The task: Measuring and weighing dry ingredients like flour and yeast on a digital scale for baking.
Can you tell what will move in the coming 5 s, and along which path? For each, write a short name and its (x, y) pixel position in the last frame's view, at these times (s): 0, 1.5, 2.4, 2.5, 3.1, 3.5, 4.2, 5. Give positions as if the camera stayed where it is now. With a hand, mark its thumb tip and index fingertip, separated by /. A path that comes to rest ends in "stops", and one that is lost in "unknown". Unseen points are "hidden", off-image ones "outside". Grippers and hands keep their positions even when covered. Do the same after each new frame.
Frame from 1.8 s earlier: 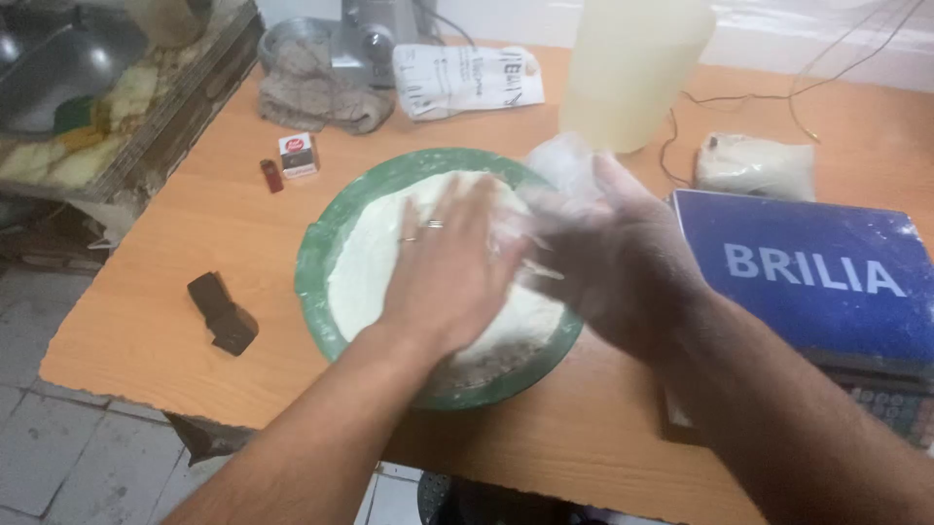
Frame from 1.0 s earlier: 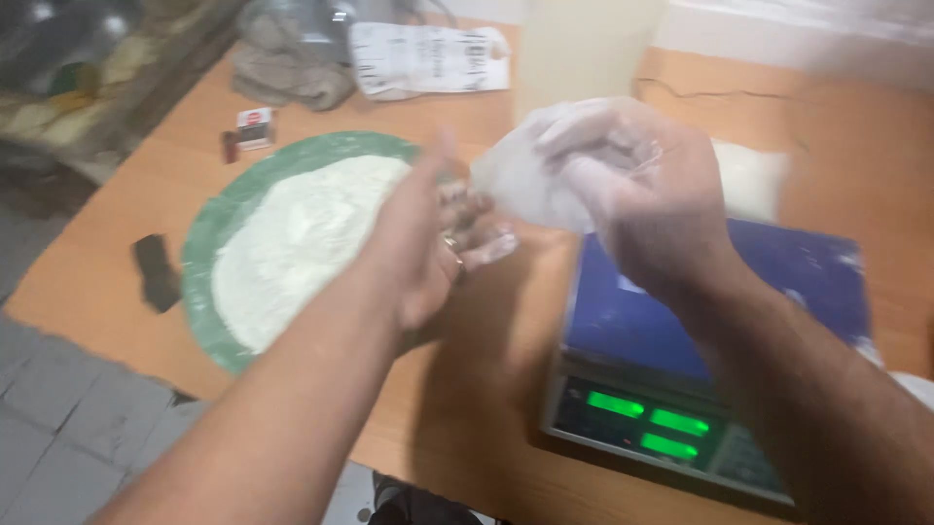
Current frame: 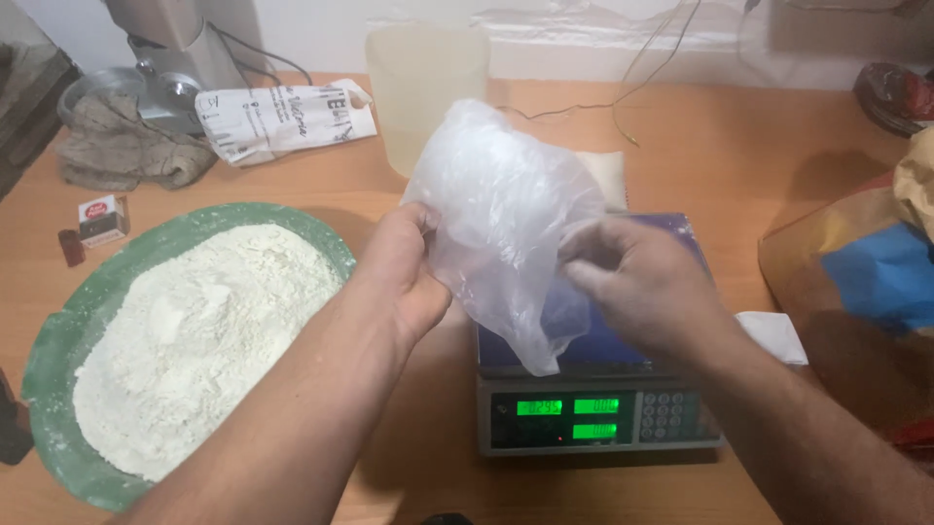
clear crumpled plastic bag: (496, 226) (511, 209) stops
thin translucent plastic bag: hidden (645, 271) (663, 317) (650, 289) (629, 252) (625, 260) (681, 259) (641, 253)
left hand: (435, 226)/(451, 204) (635, 255)/(592, 245) (660, 261)/(640, 258) (619, 245)/(609, 257) (549, 211)/(527, 194) (557, 238)/(520, 223) (624, 231)/(648, 242) (558, 265)/(479, 194)
right hand: (573, 276)/(565, 269) (667, 292)/(668, 273) (698, 210)/(696, 226) (705, 210)/(695, 234) (725, 253)/(719, 239) (710, 255)/(696, 227) (729, 224)/(692, 199) (722, 288)/(700, 202)

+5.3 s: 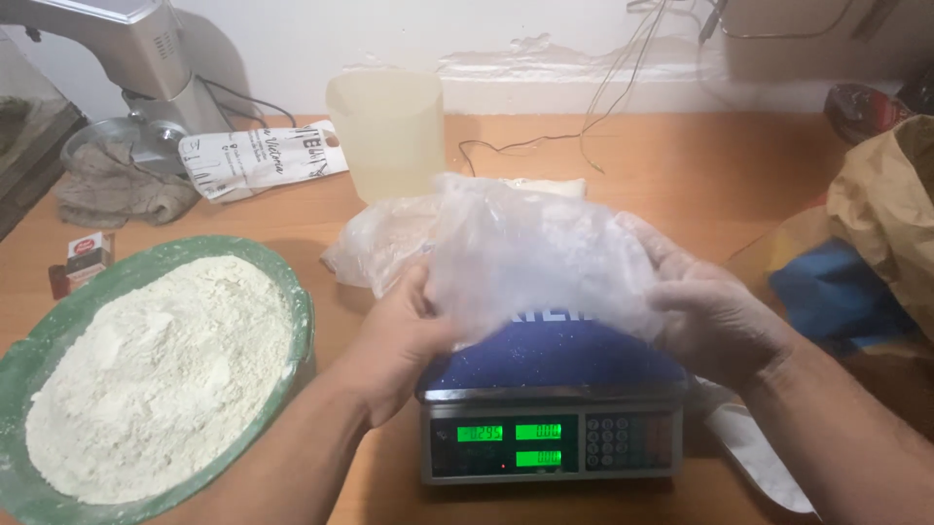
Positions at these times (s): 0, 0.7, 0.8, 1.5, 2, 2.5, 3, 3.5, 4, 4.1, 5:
clear crumpled plastic bag: (382, 242) (382, 242) (382, 242) (382, 242) (422, 224) (394, 232) (332, 212) (308, 228) stops
thin translucent plastic bag: (540, 262) (534, 313) (543, 315) (546, 309) (517, 315) (507, 325) (510, 341) (557, 339) (551, 335) (563, 333) (553, 395)
white yeast packet with red logo: (729, 373) (729, 373) (729, 373) (729, 373) (729, 373) (729, 373) (729, 373) (729, 373) (729, 373) (734, 361) (793, 227)
left hand: (475, 307)/(443, 246) (400, 285)/(398, 251) (451, 287)/(472, 260) (532, 360)/(497, 272) (396, 269)/(383, 226) (362, 274)/(359, 267) (341, 211)/(292, 201) (511, 336)/(527, 313) (494, 367)/(485, 311) (504, 354)/(492, 306) (671, 332)/(640, 240)
right hand: (653, 304)/(607, 219) (615, 352)/(608, 240) (609, 345)/(604, 250) (586, 349)/(593, 255) (578, 328)/(574, 280) (563, 377)/(545, 325) (579, 374)/(569, 331) (580, 371)/(579, 348) (611, 385)/(608, 329) (676, 372)/(666, 319) (706, 280)/(791, 170)

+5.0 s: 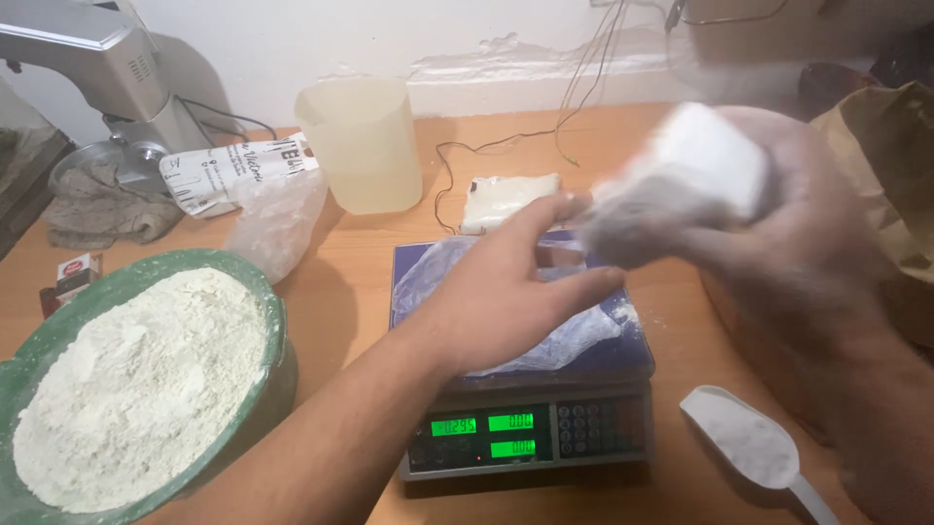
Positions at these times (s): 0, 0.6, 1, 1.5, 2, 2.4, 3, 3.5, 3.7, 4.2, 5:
white yeast packet with red logo: (689, 172) (530, 250) (526, 264) (530, 264) (533, 269) (534, 269) (537, 252) (552, 241) (551, 247) (532, 290) (532, 261)
left hand: (601, 284)/(580, 206) (498, 311)/(491, 234) (484, 275)/(485, 247) (481, 257)/(488, 245) (486, 264)/(481, 251) (497, 279)/(498, 255) (462, 275)/(479, 243) (501, 293)/(489, 211) (512, 332)/(479, 227) (523, 231)/(481, 182) (514, 322)/(496, 202)
right hand: (637, 236)/(709, 128) (519, 302)/(514, 211) (518, 328)/(527, 228) (525, 334)/(526, 230) (530, 340)/(530, 231) (532, 335)/(524, 230) (540, 308)/(534, 223) (557, 289)/(544, 213) (582, 224)/(544, 219) (558, 238)/(533, 230) (517, 326)/(509, 251)

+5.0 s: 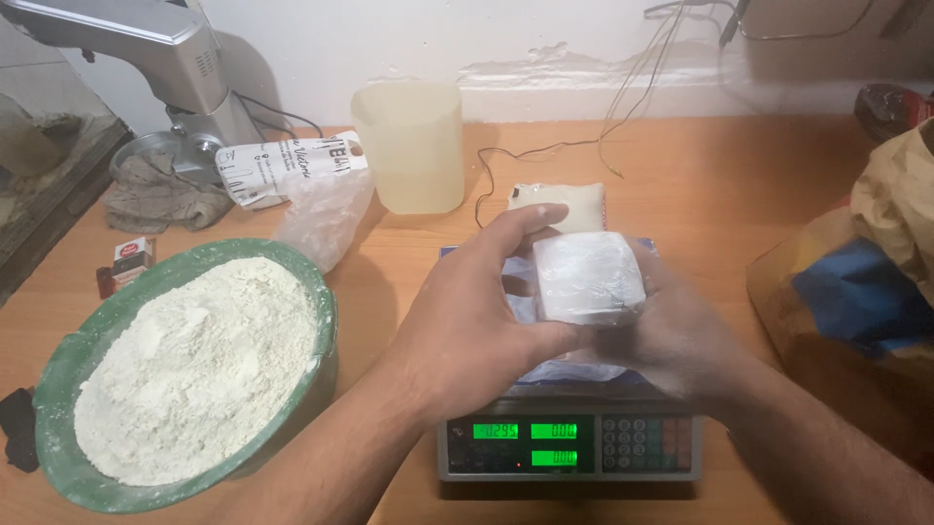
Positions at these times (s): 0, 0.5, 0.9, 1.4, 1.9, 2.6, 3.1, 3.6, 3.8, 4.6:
white yeast packet with red logo: (587, 280) (591, 270) (590, 263) (589, 273) (582, 276) (571, 287) (549, 288) (554, 294) stops
left hand: (573, 344)/(554, 219) (569, 314)/(566, 281) (574, 308)/(572, 310) (589, 303)/(562, 270) (551, 302)/(537, 311) (524, 293)/(518, 258) (492, 261)/(515, 236) (499, 288)/(502, 280) (508, 287)/(518, 270) (516, 267)/(543, 248)
right hand: (568, 345)/(559, 267) (571, 331)/(568, 256) (569, 328)/(573, 253) (569, 328)/(578, 251) (558, 338)/(572, 252) (550, 349)/(563, 252) (529, 353)/(540, 270) (535, 363)/(544, 277) (537, 362)/(546, 277) (542, 354)/(545, 273)

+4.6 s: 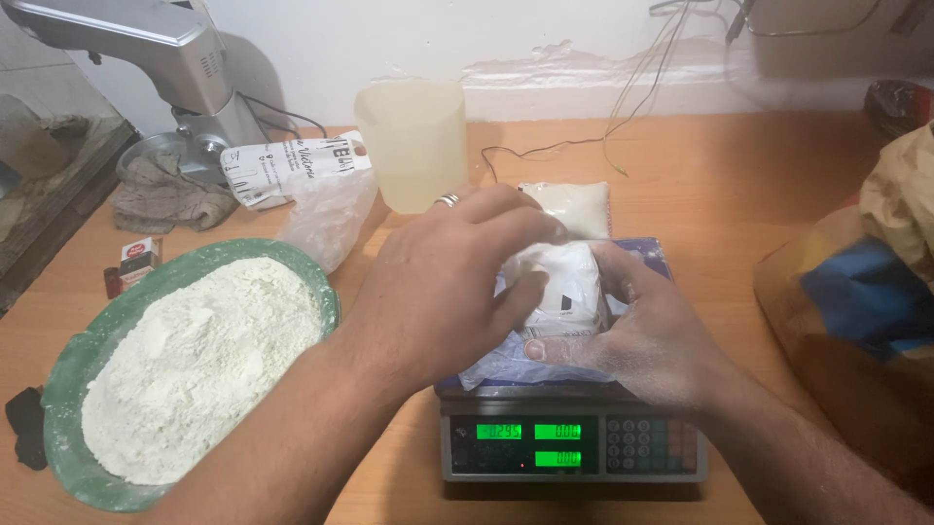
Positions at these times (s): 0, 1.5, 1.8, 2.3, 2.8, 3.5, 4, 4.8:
white yeast packet with red logo: (559, 290) (579, 276) (536, 303) (533, 316) (538, 314) (532, 311) stops
left hand: (516, 269)/(543, 250) (556, 277)/(555, 226) (519, 287)/(527, 241) (519, 285)/(522, 241) (524, 269)/(527, 243) (512, 278)/(518, 237) (506, 275)/(505, 236) (503, 309)/(551, 240)
right hand: (543, 356)/(545, 274) (547, 325)/(590, 260) (582, 308)/(574, 265) (563, 275)/(555, 277) (563, 265)/(563, 277) (565, 279)/(580, 289) (571, 275)/(577, 283) (575, 301)/(567, 282)

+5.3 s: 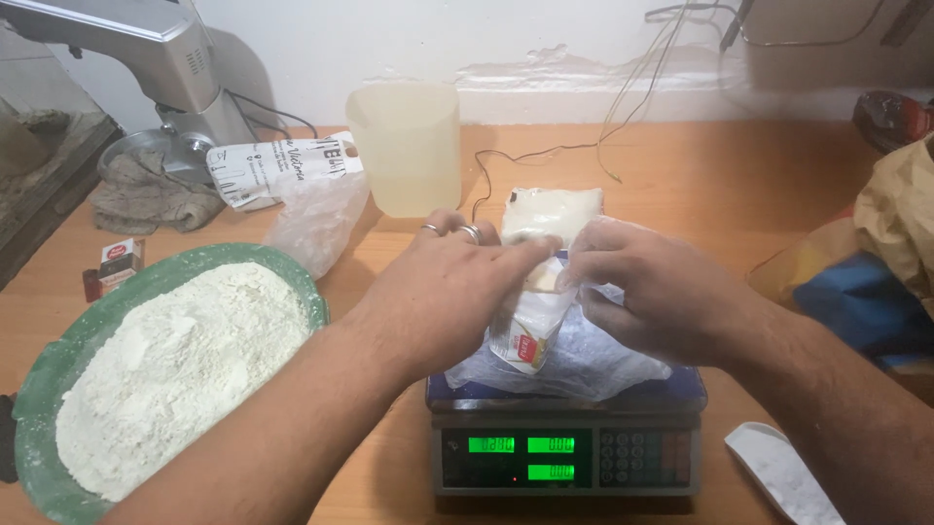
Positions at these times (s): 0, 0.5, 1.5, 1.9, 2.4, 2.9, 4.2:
white yeast packet with red logo: (531, 316) (532, 311) (520, 315) (516, 307) (516, 300) (520, 304) (523, 288)
left hand: (502, 314)/(550, 241) (493, 295)/(517, 223) (491, 263)/(480, 223) (491, 264)/(490, 209) (476, 250)/(473, 203) (505, 258)/(480, 202) (477, 212)/(470, 168)
right hand: (589, 300)/(580, 299) (600, 275)/(590, 275) (545, 277)/(535, 262) (539, 255)/(532, 251) (552, 257)/(553, 248) (530, 253)/(527, 244) (570, 210)/(570, 198)

